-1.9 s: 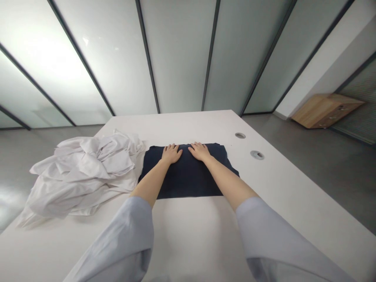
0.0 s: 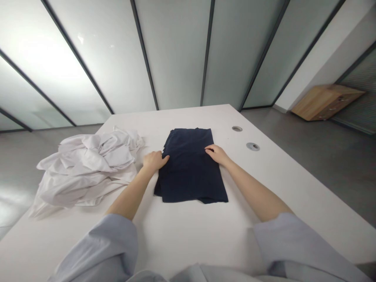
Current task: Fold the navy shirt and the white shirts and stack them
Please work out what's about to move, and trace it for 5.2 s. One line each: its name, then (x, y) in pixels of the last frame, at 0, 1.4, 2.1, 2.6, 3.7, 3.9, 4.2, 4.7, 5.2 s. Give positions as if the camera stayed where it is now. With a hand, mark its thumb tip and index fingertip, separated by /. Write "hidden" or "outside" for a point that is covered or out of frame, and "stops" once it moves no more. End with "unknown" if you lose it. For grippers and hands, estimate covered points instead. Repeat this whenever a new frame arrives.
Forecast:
navy shirt: (190, 164) (190, 165) (190, 164) (187, 112) (184, 147) (184, 150) (185, 148) (184, 149) (184, 152)
left hand: (169, 156)/(161, 158) (170, 152)/(171, 146) (167, 154)/(168, 150) (160, 112)/(158, 104) (163, 160)/(163, 156) (163, 163)/(166, 156) (163, 160)/(165, 154) (163, 159)/(165, 156) (160, 151)/(161, 152)
right hand: (207, 150)/(203, 150) (212, 149)/(207, 146) (212, 151)/(208, 149) (214, 106)/(213, 103) (207, 155)/(206, 157) (208, 159)/(203, 155) (207, 155)/(202, 152) (207, 154)/(203, 153) (209, 147)/(214, 154)

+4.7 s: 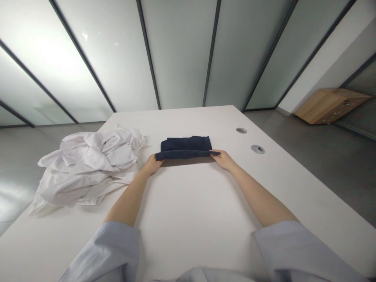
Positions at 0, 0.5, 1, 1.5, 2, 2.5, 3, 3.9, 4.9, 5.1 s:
navy shirt: (187, 149) (187, 153) (187, 154) (187, 155) (185, 153) (190, 161) (194, 153) (258, 139) (260, 143) (260, 143)
left hand: (165, 159)/(167, 156) (162, 151)/(163, 151) (162, 153)/(156, 142) (176, 156)/(178, 147) (181, 153)/(175, 145) (165, 151)/(164, 148) (161, 151)/(163, 152) (163, 152)/(165, 153) (169, 157)/(170, 158) (170, 157)/(170, 157)
right hand: (210, 155)/(206, 154) (212, 148)/(217, 155) (212, 149)/(213, 154) (199, 152)/(198, 147) (187, 154)/(188, 146) (190, 164)/(197, 156) (192, 163)/(191, 153) (249, 144)/(251, 139) (203, 158)/(201, 155) (203, 158)/(201, 155)

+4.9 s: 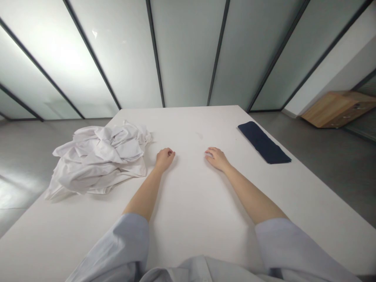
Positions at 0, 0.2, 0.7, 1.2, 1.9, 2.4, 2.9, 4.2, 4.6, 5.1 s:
white button-up shirt: (103, 146) (103, 146) (103, 146) (103, 146) (103, 146) (100, 149) (130, 122) (191, 145) stops
left hand: (173, 153)/(173, 154) (173, 153)/(173, 154) (173, 153)/(173, 154) (174, 154)/(174, 154) (160, 144)/(161, 144) (108, 146)/(106, 148) (138, 103)/(143, 106) (166, 146)/(169, 146) (170, 143)/(172, 145) (187, 159)/(184, 147)
right hand: (206, 156)/(204, 153) (206, 156)/(204, 153) (206, 156)/(204, 153) (206, 156)/(204, 153) (206, 155)/(204, 154) (206, 156)/(204, 153) (207, 154)/(205, 151) (222, 149)/(220, 143) (210, 154)/(211, 149) (209, 150)/(209, 154)

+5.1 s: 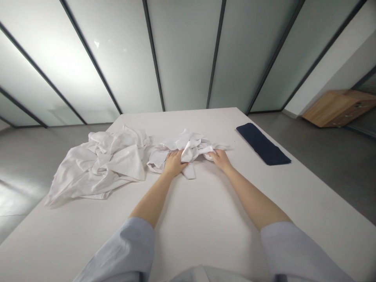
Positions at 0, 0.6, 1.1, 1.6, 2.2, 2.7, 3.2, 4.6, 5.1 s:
white button-up shirt: (188, 150) (187, 150) (186, 147) (190, 154) (188, 157) (187, 155) (189, 163) (195, 170) (188, 172)
left hand: (186, 162)/(183, 150) (191, 166)/(192, 156) (179, 152)/(180, 150) (171, 147)/(179, 155) (186, 162)/(179, 153) (178, 150)/(171, 153) (182, 158)/(179, 155) (185, 155)/(185, 150) unknown
right hand: (208, 152)/(208, 157) (200, 161)/(193, 155) (202, 159)/(198, 156) (237, 144)/(229, 145) (206, 155)/(205, 153) (203, 156)/(204, 158) (197, 159)/(197, 150) (206, 130)/(205, 130) (197, 154)/(197, 157)

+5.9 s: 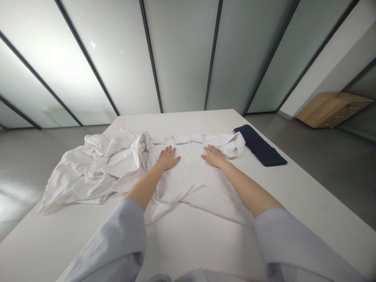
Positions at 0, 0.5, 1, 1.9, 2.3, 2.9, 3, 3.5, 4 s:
white button-up shirt: (190, 171) (188, 180) (188, 176) (188, 169) (188, 166) (187, 154) (187, 153) (189, 147) (189, 148)
left hand: (179, 158)/(175, 149) (173, 157)/(169, 145) (175, 140)/(175, 136) (181, 150)/(175, 145) (183, 161)/(175, 155) (179, 151)/(173, 147) (180, 155)/(174, 151) (181, 153)/(174, 146) (179, 172)/(177, 163)
right hand: (202, 156)/(203, 149) (202, 157)/(203, 151) (198, 137)/(195, 136) (194, 149)/(199, 143) (198, 147)/(199, 147) (193, 153)/(197, 145) (193, 150)/(196, 143) (202, 147)/(203, 147) (208, 163)/(211, 159)

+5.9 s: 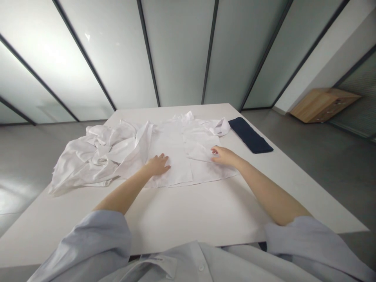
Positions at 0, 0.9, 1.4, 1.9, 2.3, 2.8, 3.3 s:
white button-up shirt: (187, 153) (186, 153) (186, 160) (187, 162) (186, 166) (187, 169) (189, 170)
left hand: (169, 166)/(167, 158) (173, 151)/(168, 144) (172, 160)/(168, 151) (172, 148)/(167, 140) (171, 151)/(166, 144) (180, 148)/(177, 142) (181, 149)/(177, 143)
right hand: (212, 158)/(210, 153) (204, 154)/(205, 147) (206, 165)/(210, 155) (201, 146)/(203, 140) (201, 149)/(204, 143) (202, 150)/(204, 143) (204, 144)/(205, 140)

